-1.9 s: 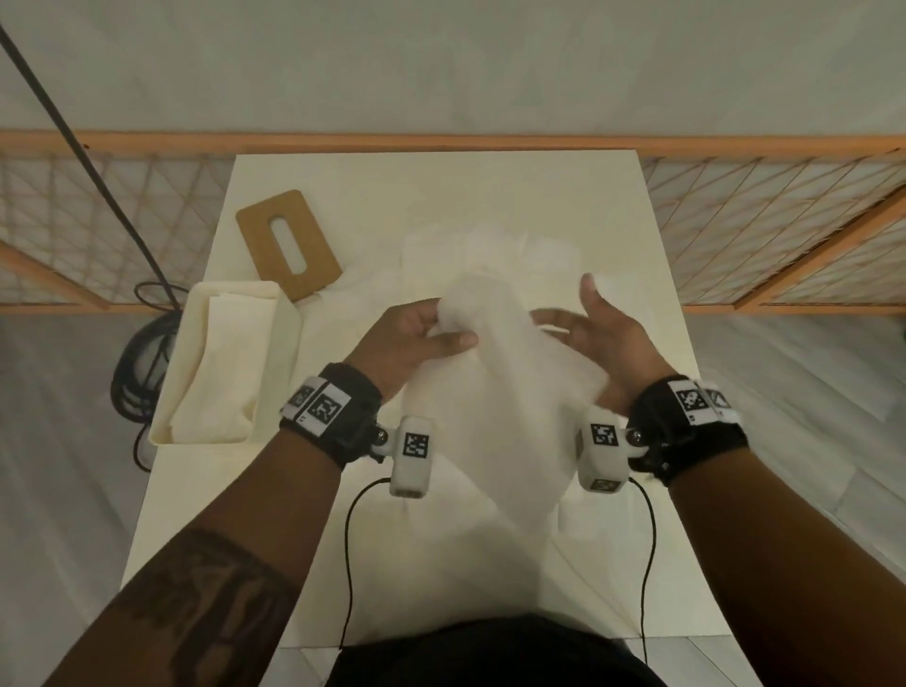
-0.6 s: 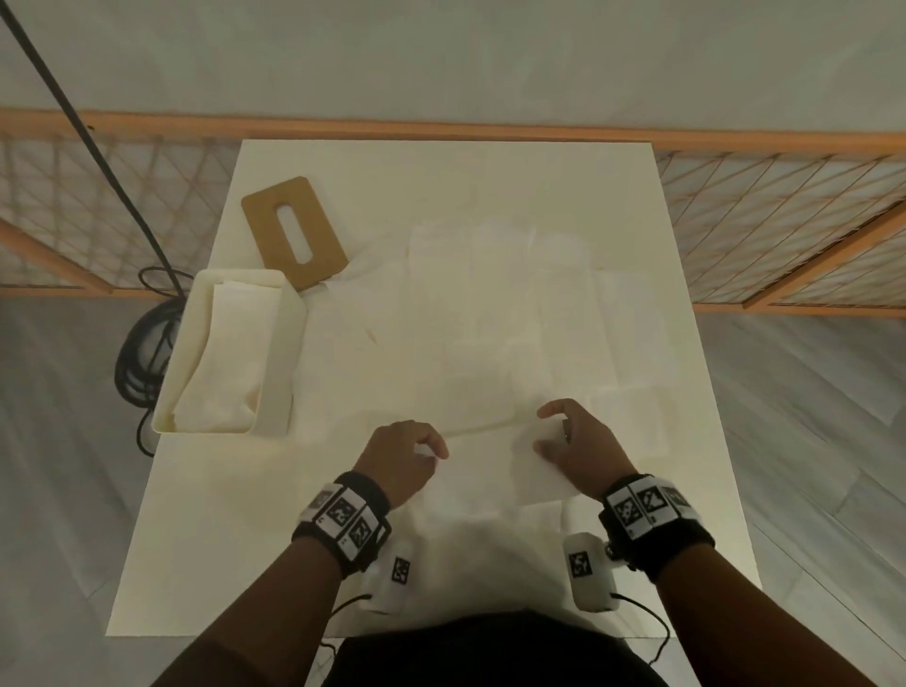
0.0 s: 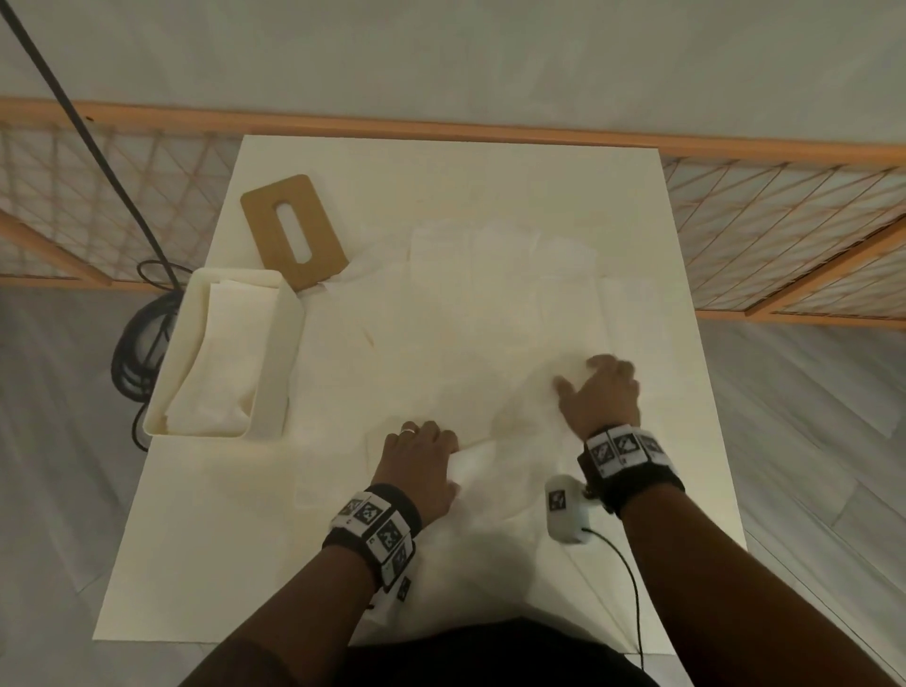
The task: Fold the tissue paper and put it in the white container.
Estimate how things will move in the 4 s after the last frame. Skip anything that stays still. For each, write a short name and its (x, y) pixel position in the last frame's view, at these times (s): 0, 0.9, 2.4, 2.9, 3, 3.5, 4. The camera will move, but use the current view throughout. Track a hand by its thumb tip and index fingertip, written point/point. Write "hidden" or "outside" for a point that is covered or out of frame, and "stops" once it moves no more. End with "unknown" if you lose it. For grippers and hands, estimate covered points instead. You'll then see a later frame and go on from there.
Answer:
white tissue sheet: (633, 326) (592, 322) (474, 385) (496, 393) (499, 403) (498, 427) (490, 483)
left hand: (459, 477)/(454, 445) (472, 410)/(458, 428) (401, 352)/(425, 353) (436, 376)/(436, 377) (436, 382)/(439, 374) (403, 410)/(438, 408) (424, 477)/(427, 469)
right hand: (556, 380)/(590, 367) (611, 346)/(607, 336) (533, 365)/(516, 363) (538, 395)/(528, 374) (547, 402)/(531, 377) (579, 403)/(549, 401) (535, 463)/(529, 459)

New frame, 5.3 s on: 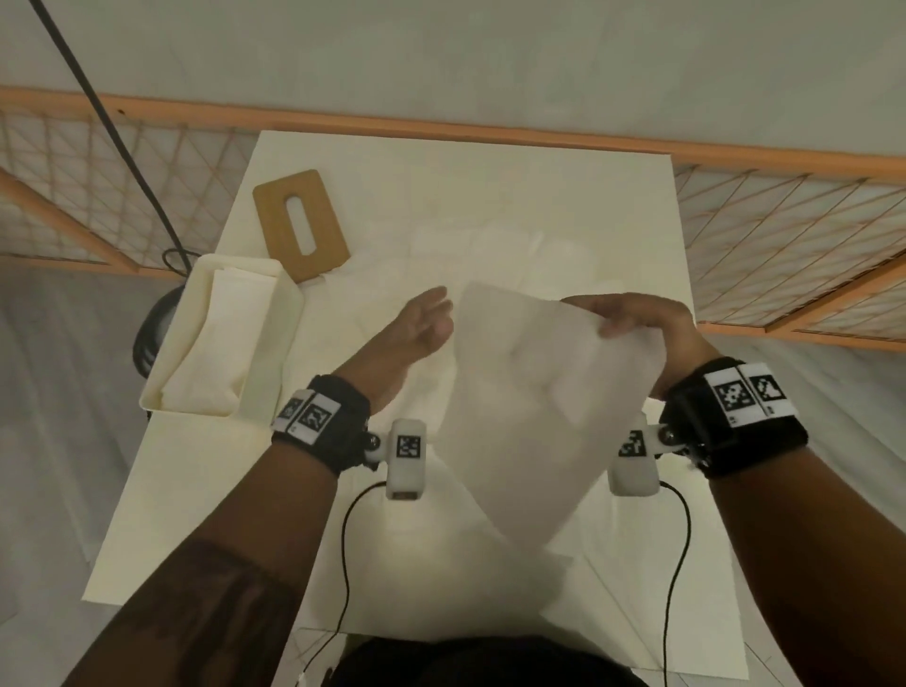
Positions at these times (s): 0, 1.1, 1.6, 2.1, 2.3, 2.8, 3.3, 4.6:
white tissue sheet: (541, 404) (462, 460) (471, 464) (471, 464) (471, 464) hidden hidden hidden
white tissue sheet: hidden hidden (601, 349) (572, 341) (572, 336) (499, 348) (453, 392) (476, 465)
left hand: (463, 327)/(457, 297) (405, 425)/(421, 430) (409, 473)/(413, 464) (440, 410)/(432, 416) (471, 378)/(474, 402) (437, 297)/(477, 329) (408, 398)/(432, 372) (412, 448)/(418, 446)
right hand: (604, 322)/(547, 329) (541, 387)/(523, 400) (546, 396)/(567, 380) (586, 365)/(583, 362) (599, 368)/(594, 359) (523, 421)/(492, 419) (509, 374)/(492, 391) (537, 450)/(524, 449)

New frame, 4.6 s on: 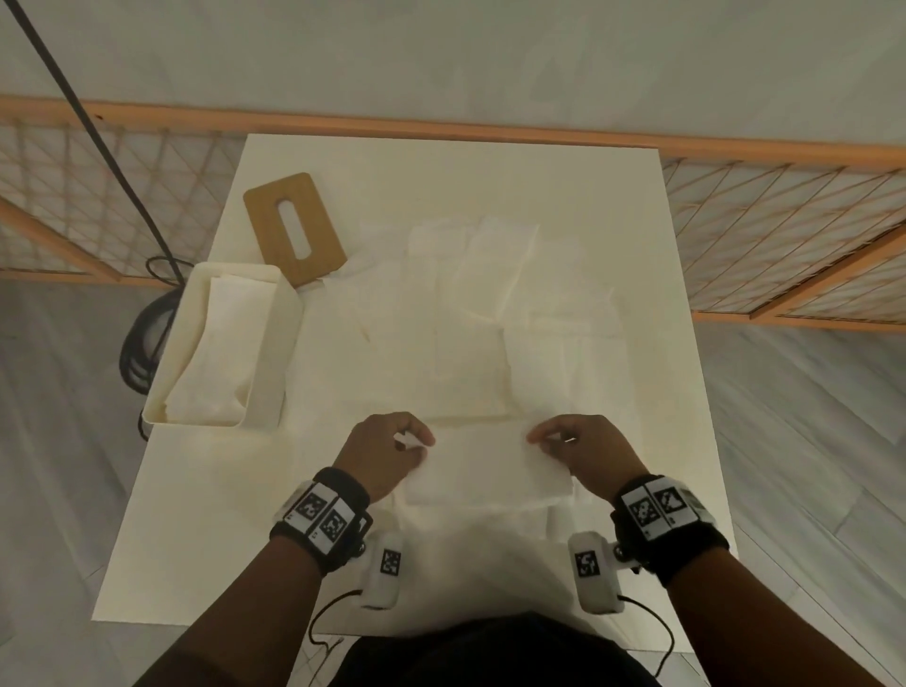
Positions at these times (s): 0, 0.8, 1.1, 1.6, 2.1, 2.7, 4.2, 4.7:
white tissue sheet: (563, 368) (577, 353) (499, 403) (483, 394) (480, 443) (483, 457) hidden hidden
left hand: (421, 449)/(428, 446) (439, 424)/(425, 435) (437, 318)/(492, 370) (438, 395)/(448, 373) (399, 438)/(433, 424) (427, 461)/(433, 452) (465, 352)/(469, 353) (459, 373)/(455, 343)
right hand: (545, 445)/(532, 445) (604, 383)/(599, 375) (559, 387)/(539, 391) (536, 394)/(523, 385) (561, 421)/(532, 416) (540, 349)/(538, 365) (564, 399)/(567, 389) (556, 409)/(557, 400)

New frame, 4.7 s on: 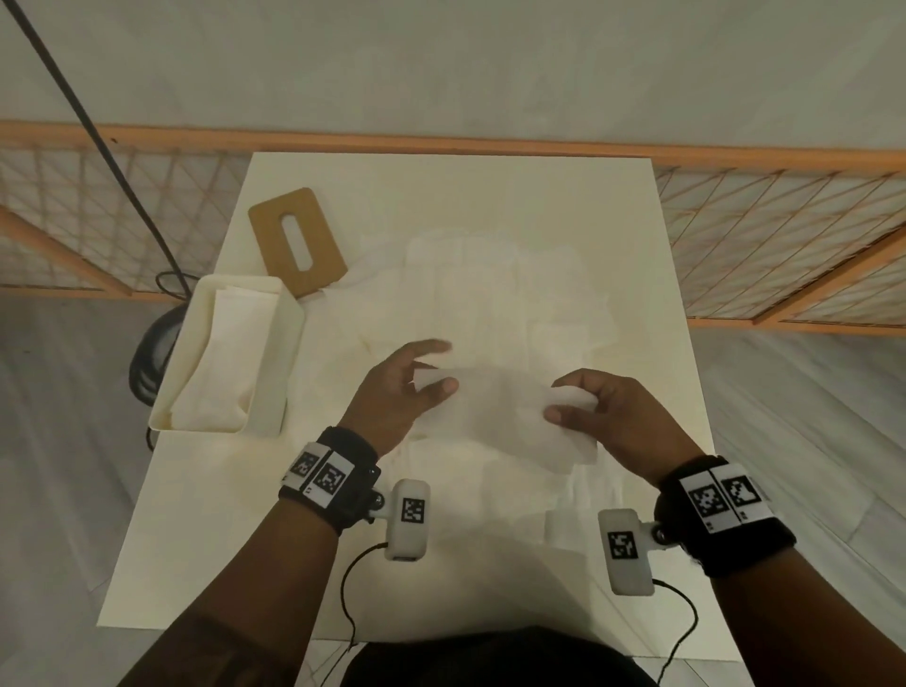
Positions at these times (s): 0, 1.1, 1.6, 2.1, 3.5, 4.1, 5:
white tissue sheet: (503, 414) (476, 448) (478, 472) (470, 475) hidden hidden hidden
white tissue sheet: hidden hidden hidden hidden (469, 376) (479, 385) (492, 475)
left hand: (453, 377)/(450, 348) (422, 411)/(422, 408) (425, 469)/(434, 438) (440, 491)/(464, 472) (432, 383)/(436, 380) (410, 386)/(424, 374) (428, 474)/(438, 473)
right hand: (548, 412)/(550, 403) (538, 429)/(544, 405) (551, 456)/(533, 460) (471, 357)/(502, 370) (529, 398)/(519, 379) (550, 389)/(534, 374) (543, 444)/(536, 431)

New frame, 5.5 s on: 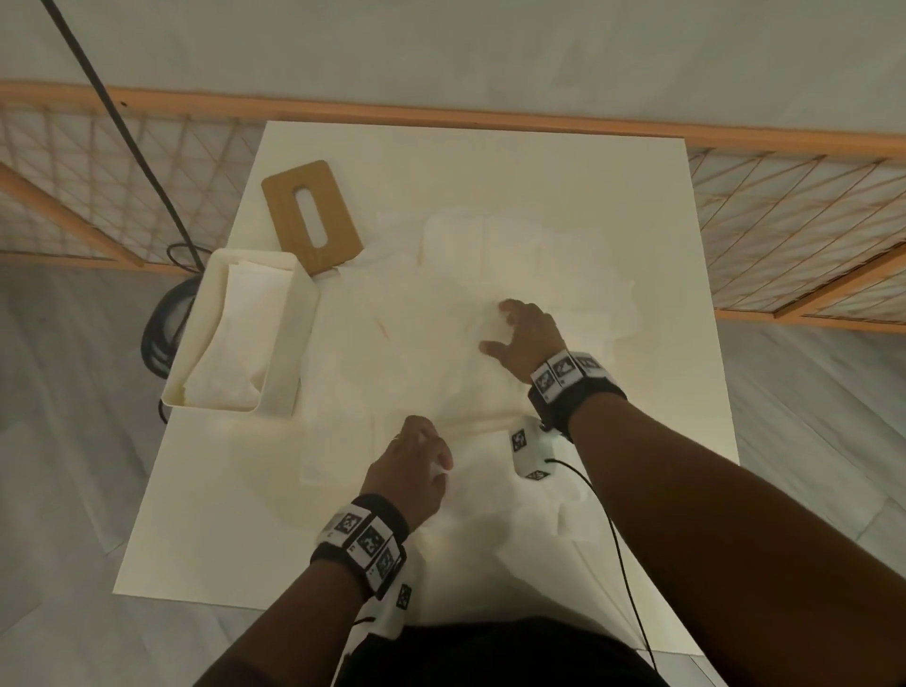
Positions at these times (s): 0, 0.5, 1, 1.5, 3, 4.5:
white tissue sheet: hidden (512, 324) (520, 380) (508, 393) (488, 463) hidden
left hand: (445, 473)/(447, 469) (464, 427)/(455, 433) (469, 369)/(463, 351) (431, 387)/(444, 378) (453, 478)/(452, 471) (426, 356)/(431, 344)
right hand: (481, 346)/(501, 311) (549, 312)/(543, 309) (594, 368)/(559, 358) (582, 388)/(562, 378) (491, 363)/(498, 353) (532, 350)/(528, 317)

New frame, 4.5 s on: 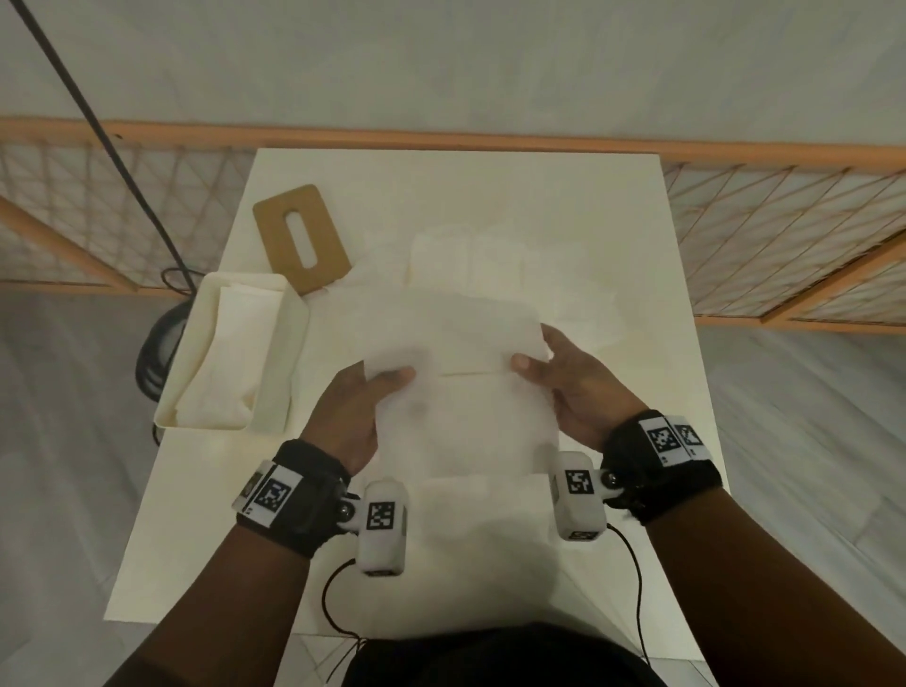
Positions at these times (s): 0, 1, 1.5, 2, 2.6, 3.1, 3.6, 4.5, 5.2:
white tissue sheet: (459, 380) (505, 464) (483, 468) (483, 468) hidden hidden hidden hidden hidden
white tissue sheet: hidden hidden hidden hidden (514, 382) (505, 394) (500, 389) (503, 471) (508, 476)
left hand: (410, 370)/(416, 358) (446, 444)/(439, 427) (451, 463)/(462, 429) (467, 458)/(468, 430) (392, 310)/(441, 328) (444, 382)/(435, 349) (424, 385)/(447, 338) (444, 470)/(452, 461) (480, 471)/(469, 429)
right hand: (512, 361)/(509, 329) (555, 431)/(553, 421) (530, 382)/(543, 365) (471, 366)/(494, 371) (563, 349)/(519, 342) (557, 378)/(528, 382) (557, 383)/(544, 379) (559, 455)/(556, 427) (549, 388)/(561, 384)

